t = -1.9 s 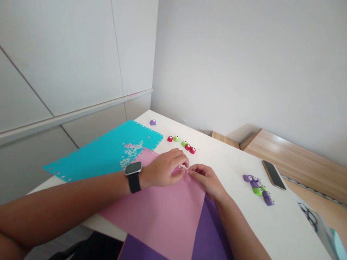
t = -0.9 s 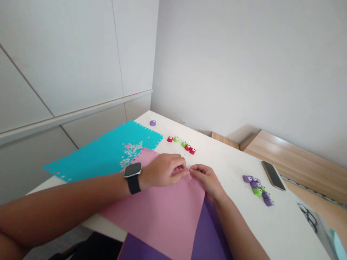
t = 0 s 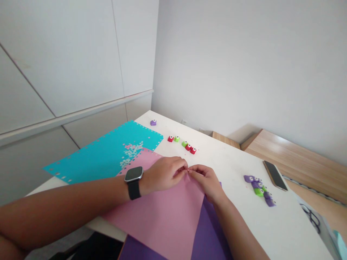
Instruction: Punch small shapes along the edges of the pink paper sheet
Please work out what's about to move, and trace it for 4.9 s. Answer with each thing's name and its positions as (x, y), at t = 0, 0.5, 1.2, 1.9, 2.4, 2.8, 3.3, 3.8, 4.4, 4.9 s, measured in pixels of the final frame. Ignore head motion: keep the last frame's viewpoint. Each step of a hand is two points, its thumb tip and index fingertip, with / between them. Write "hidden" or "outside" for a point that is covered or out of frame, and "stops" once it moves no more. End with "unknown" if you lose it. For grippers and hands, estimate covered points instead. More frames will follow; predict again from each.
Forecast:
pink paper sheet: (159, 206) (159, 207) (158, 204) (157, 202) (157, 199) (156, 200) (159, 202) stops
green craft punch: (259, 192) (259, 192) (259, 192) (259, 192) (259, 192) (262, 196) (216, 169) (195, 171) (196, 170) (196, 168)
left hand: (185, 171)/(186, 172) (184, 171)/(189, 172) (181, 150)/(184, 150) (185, 172)/(187, 172) (185, 171)/(187, 171) (185, 172)/(188, 171) (187, 172)/(187, 172) stops
right hand: (189, 171)/(187, 172) (189, 173)/(186, 173) (191, 172)/(191, 173) (254, 165)/(252, 163) (265, 196)/(262, 191) (260, 198)/(255, 189) (216, 173)/(213, 164) (201, 176)/(192, 166) (201, 174)/(193, 164) (197, 172)/(196, 164)

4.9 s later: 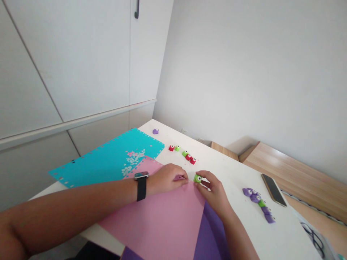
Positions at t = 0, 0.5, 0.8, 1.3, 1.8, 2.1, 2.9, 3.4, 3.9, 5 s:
green craft punch: (198, 178) (197, 179) (196, 180) (195, 181) (195, 181) (195, 181) (195, 183) (194, 183) (200, 177) (201, 172)
right hand: (198, 183)/(196, 174) (198, 184)/(195, 175) (199, 183)/(193, 177) (197, 185)/(192, 178) (194, 184)/(194, 179) (194, 186)/(193, 182) (194, 189)/(192, 183) (193, 186)/(191, 185) (202, 178)/(198, 174) (244, 180)/(245, 179)

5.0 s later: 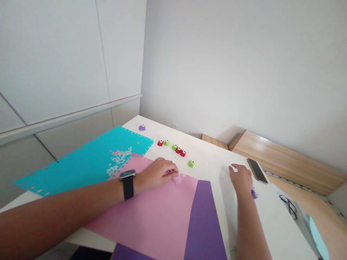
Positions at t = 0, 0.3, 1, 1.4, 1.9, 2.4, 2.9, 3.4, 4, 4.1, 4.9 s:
purple craft punch: (235, 175) (235, 175) (198, 167) (192, 171) (191, 172) (191, 172) (191, 172) (190, 172) stops
right hand: (230, 166)/(232, 165) (233, 175)/(234, 174) (199, 169)/(196, 161) (191, 175)/(190, 165) (190, 177)/(187, 167) (190, 176)/(189, 167) (191, 176)/(188, 167) (191, 176)/(187, 167) (187, 179)/(184, 169) (186, 180)/(185, 170) (188, 180)/(188, 172)

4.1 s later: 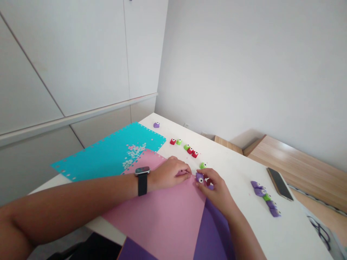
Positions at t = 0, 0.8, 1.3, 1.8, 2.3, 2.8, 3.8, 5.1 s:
purple craft punch: (200, 178) (202, 178) (201, 178) (202, 177) (201, 179) (202, 176) (218, 167) (212, 168)
right hand: (198, 183)/(197, 172) (200, 184)/(200, 175) (200, 184)/(198, 179) (200, 185)/(199, 179) (199, 182)/(198, 180) (199, 181)/(197, 179) (215, 166)/(215, 165) (257, 194)/(257, 191)

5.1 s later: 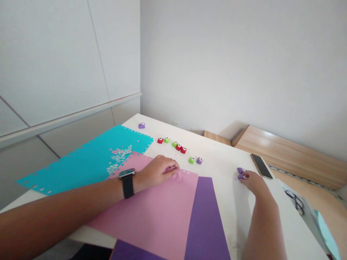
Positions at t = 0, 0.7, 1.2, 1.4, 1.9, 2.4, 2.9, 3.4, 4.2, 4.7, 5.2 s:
purple craft punch: (242, 176) (200, 162) (204, 163) (206, 162) (197, 167) (197, 166) (196, 167) (195, 166) (196, 167) (197, 166) (199, 163)
left hand: (178, 171)/(179, 172) (181, 183)/(185, 172) (185, 182)/(187, 180) (188, 177)/(191, 174) (188, 171)/(187, 172) (186, 170)/(186, 172) (187, 171)/(187, 173) (189, 169)/(186, 172) (190, 168)/(186, 171) (190, 166)/(187, 168) (189, 168)/(186, 171)
right hand: (242, 179)/(243, 176) (204, 165)/(201, 158) (205, 161)/(202, 160) (204, 162)/(203, 157) (196, 172)/(193, 165) (197, 170)/(195, 163) (196, 172)/(193, 165) (195, 172)/(194, 164) (196, 173)/(194, 167) (194, 172)/(194, 168) (198, 167)/(196, 161)

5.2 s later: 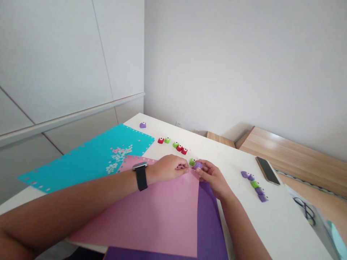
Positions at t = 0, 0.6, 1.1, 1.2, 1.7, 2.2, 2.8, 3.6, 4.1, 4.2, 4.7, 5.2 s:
purple craft punch: (198, 165) (209, 163) stops
purple craft punch: (245, 174) (245, 174) (245, 174) (245, 174) (246, 174) (244, 175) (203, 168) (199, 171) (197, 172) (197, 172) (199, 176) (200, 171)
left hand: (188, 170)/(186, 173) (189, 173)/(186, 175) (189, 173)/(187, 174) (189, 172)/(189, 173) (189, 179)/(195, 176) (192, 177)/(192, 179) stops
right hand: (198, 169)/(196, 163) (207, 164)/(208, 162) (232, 160)/(233, 158) (246, 165)/(248, 163) (248, 174)/(247, 168) (246, 178)/(245, 173) (204, 174)/(203, 165) (199, 178)/(199, 168) (202, 174)/(200, 168) (202, 173)/(200, 168) (201, 179)/(197, 171) (201, 176)/(199, 166)

